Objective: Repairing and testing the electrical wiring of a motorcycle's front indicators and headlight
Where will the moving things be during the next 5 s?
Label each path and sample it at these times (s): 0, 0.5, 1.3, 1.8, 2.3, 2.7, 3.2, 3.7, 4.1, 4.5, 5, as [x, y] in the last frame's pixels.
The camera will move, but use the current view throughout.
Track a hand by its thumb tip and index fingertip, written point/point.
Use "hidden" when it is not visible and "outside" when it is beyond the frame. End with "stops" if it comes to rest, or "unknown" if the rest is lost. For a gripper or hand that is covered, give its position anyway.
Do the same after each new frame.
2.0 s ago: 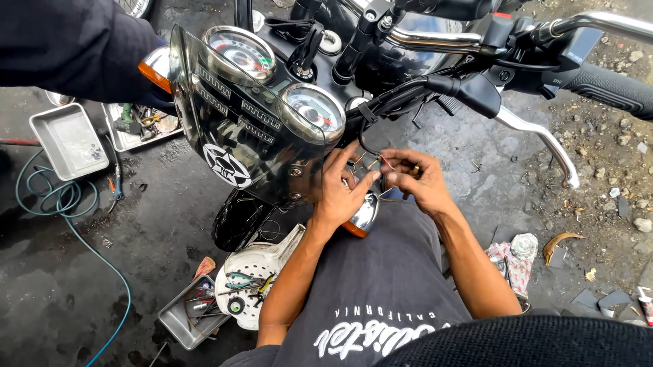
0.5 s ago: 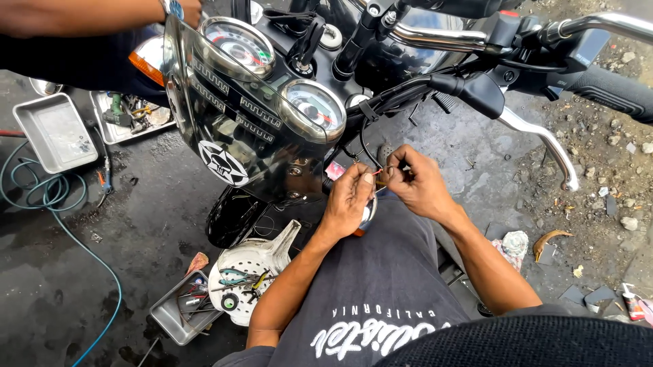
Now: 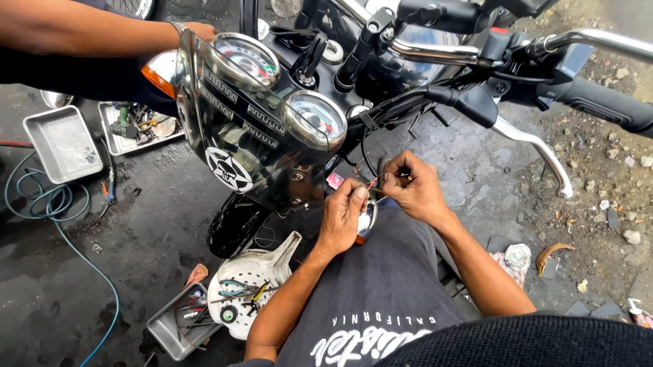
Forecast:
brass circuit test probe with coiled yellow lead: [367, 189] [367, 194] [374, 194] [374, 191] [360, 200] [349, 208] [355, 175] [346, 177] stops
black cable with red and yellow wire ends: [373, 175] [369, 178] [378, 176] [376, 175] [368, 172] [378, 166] [375, 159] [368, 160] [369, 164] [365, 166] [361, 166]
left hand: [360, 187]/[367, 199] [356, 188]/[363, 199] [391, 208]/[374, 182] [368, 183]/[374, 179] [377, 185]/[384, 179] [371, 197]/[365, 193] [360, 162]/[360, 156] [355, 164]/[356, 157] [355, 165]/[357, 156] [357, 164]/[357, 163] [354, 165]/[355, 165]
right hand: [388, 176]/[393, 175] [381, 176]/[375, 160] [392, 179]/[381, 177] [381, 186]/[380, 173] [377, 189]/[374, 179] [383, 169]/[381, 166] [377, 158]/[379, 148] [366, 161]/[370, 155] [363, 165]/[365, 159] [370, 168]/[368, 155] [366, 165]/[376, 145]

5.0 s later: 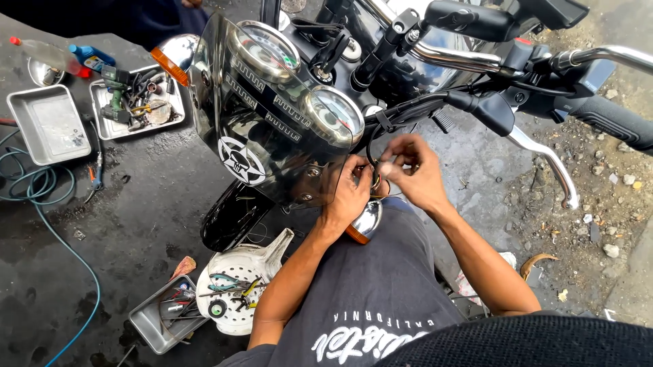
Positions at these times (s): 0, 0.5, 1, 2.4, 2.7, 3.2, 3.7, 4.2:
right hand: [381, 165]/[392, 146] [379, 165]/[377, 164] [378, 165]/[383, 173] [377, 173]/[378, 168] [377, 170]/[377, 170] [382, 170]/[383, 170] [377, 173]/[379, 171] [383, 169]/[388, 173]

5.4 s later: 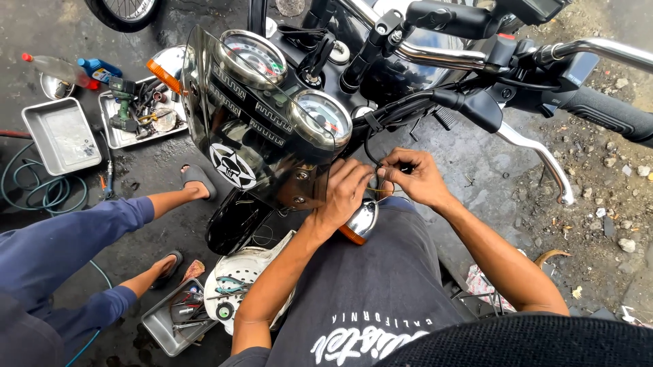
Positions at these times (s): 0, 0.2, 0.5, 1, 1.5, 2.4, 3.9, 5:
brass circuit test probe with coiled yellow lead: [373, 188] [373, 190] [372, 192] [370, 196] [368, 201] [370, 196] [301, 248] [235, 229]
black cable with red and yellow wire ends: [379, 164] [376, 164] [379, 163] [388, 167] [385, 173] [370, 176] stops
left hand: [373, 172]/[376, 173] [369, 170]/[373, 163] [373, 170]/[373, 165] [373, 168]/[375, 167] [388, 196]/[377, 188] [363, 179]/[370, 199] [204, 201]/[201, 196] [232, 183]/[229, 169]
right hand: [377, 172]/[379, 170] [378, 170]/[380, 171] [379, 171]/[381, 169] [398, 180]/[396, 177] [394, 183]/[394, 189] [402, 177]/[402, 181] [299, 257]/[299, 252] [226, 230]/[228, 227]

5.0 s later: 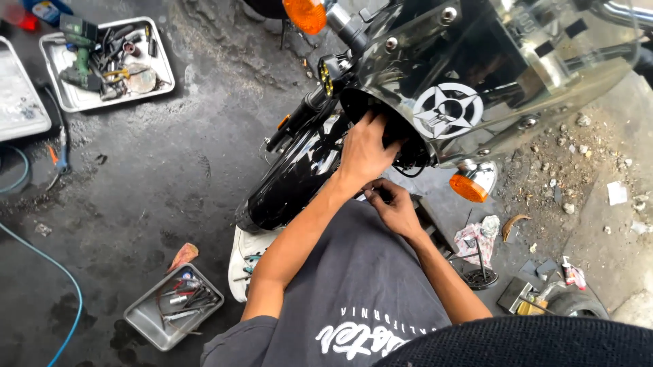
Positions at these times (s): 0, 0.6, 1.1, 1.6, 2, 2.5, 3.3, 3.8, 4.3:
brass circuit test probe with coiled yellow lead: [375, 190] [385, 177] [365, 186] [360, 170] [361, 168] [365, 165] [367, 171] [364, 170] [369, 170]
headlight wiring harness with white connector: hidden hidden hidden [377, 143] [373, 136] [371, 147] [365, 136] [364, 131] [369, 131]
left hand: [400, 136]/[390, 121] [397, 138]/[398, 137] [398, 137]/[399, 138] [395, 131]/[391, 128] [383, 121]/[381, 124] [367, 128]/[363, 124] [364, 130]/[358, 118] [356, 126]/[357, 120] [358, 120]/[357, 120]
right hand: [365, 191]/[363, 188] [376, 176]/[373, 172] [389, 145]/[378, 152] [387, 132]/[383, 136] [384, 134]/[386, 136] [389, 133]/[389, 137] [387, 137]/[386, 139] [385, 135]/[384, 140] [390, 133]/[391, 141]

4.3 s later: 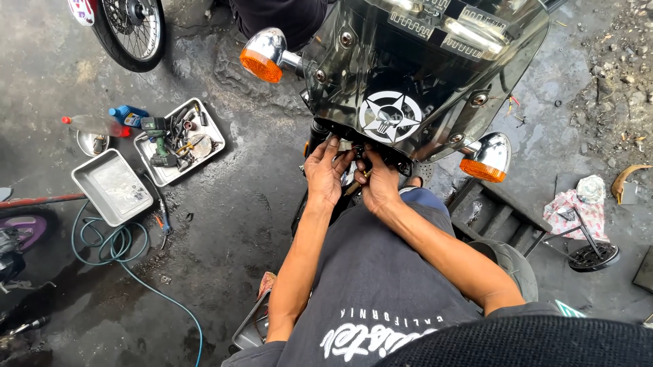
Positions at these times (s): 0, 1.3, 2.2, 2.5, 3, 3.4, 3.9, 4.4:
headlight wiring harness with white connector: [347, 147] [353, 148] [352, 149] [362, 150] [356, 148] stops
left hand: [335, 140]/[337, 139] [345, 139]/[341, 148] [341, 142]/[341, 147] [354, 129]/[351, 132] [345, 130]/[348, 130] [363, 145]/[359, 139] [359, 150]/[358, 144] [347, 136]/[349, 141]
right hand: [365, 143]/[370, 150] [363, 142]/[368, 150] [369, 153]/[371, 156] [380, 146]/[377, 153] [368, 142]/[375, 145] stops

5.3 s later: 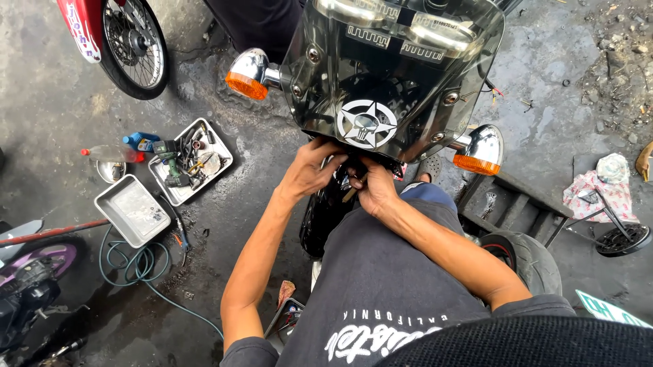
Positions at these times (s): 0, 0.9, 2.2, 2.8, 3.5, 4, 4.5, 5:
brass circuit test probe with coiled yellow lead: [354, 190] [354, 192] [355, 189] [354, 190] [357, 195] [369, 198] [354, 187] [352, 175]
headlight wiring harness with white connector: [348, 157] [344, 153] [344, 148] [345, 148] [346, 149] [333, 160] [344, 141] [344, 141]
left hand: [347, 154]/[349, 151] [337, 150]/[339, 149] [336, 142]/[333, 138] [340, 144]/[336, 139] [343, 146]/[338, 140] [324, 155]/[320, 147] [354, 211]/[365, 216] [354, 192]/[363, 201]
right hand: [357, 154]/[357, 153] [356, 149]/[361, 151] [357, 143]/[363, 151] [355, 141]/[363, 153] [356, 145]/[360, 156] [364, 191]/[362, 175] [358, 192]/[360, 164] [353, 172]/[362, 167]

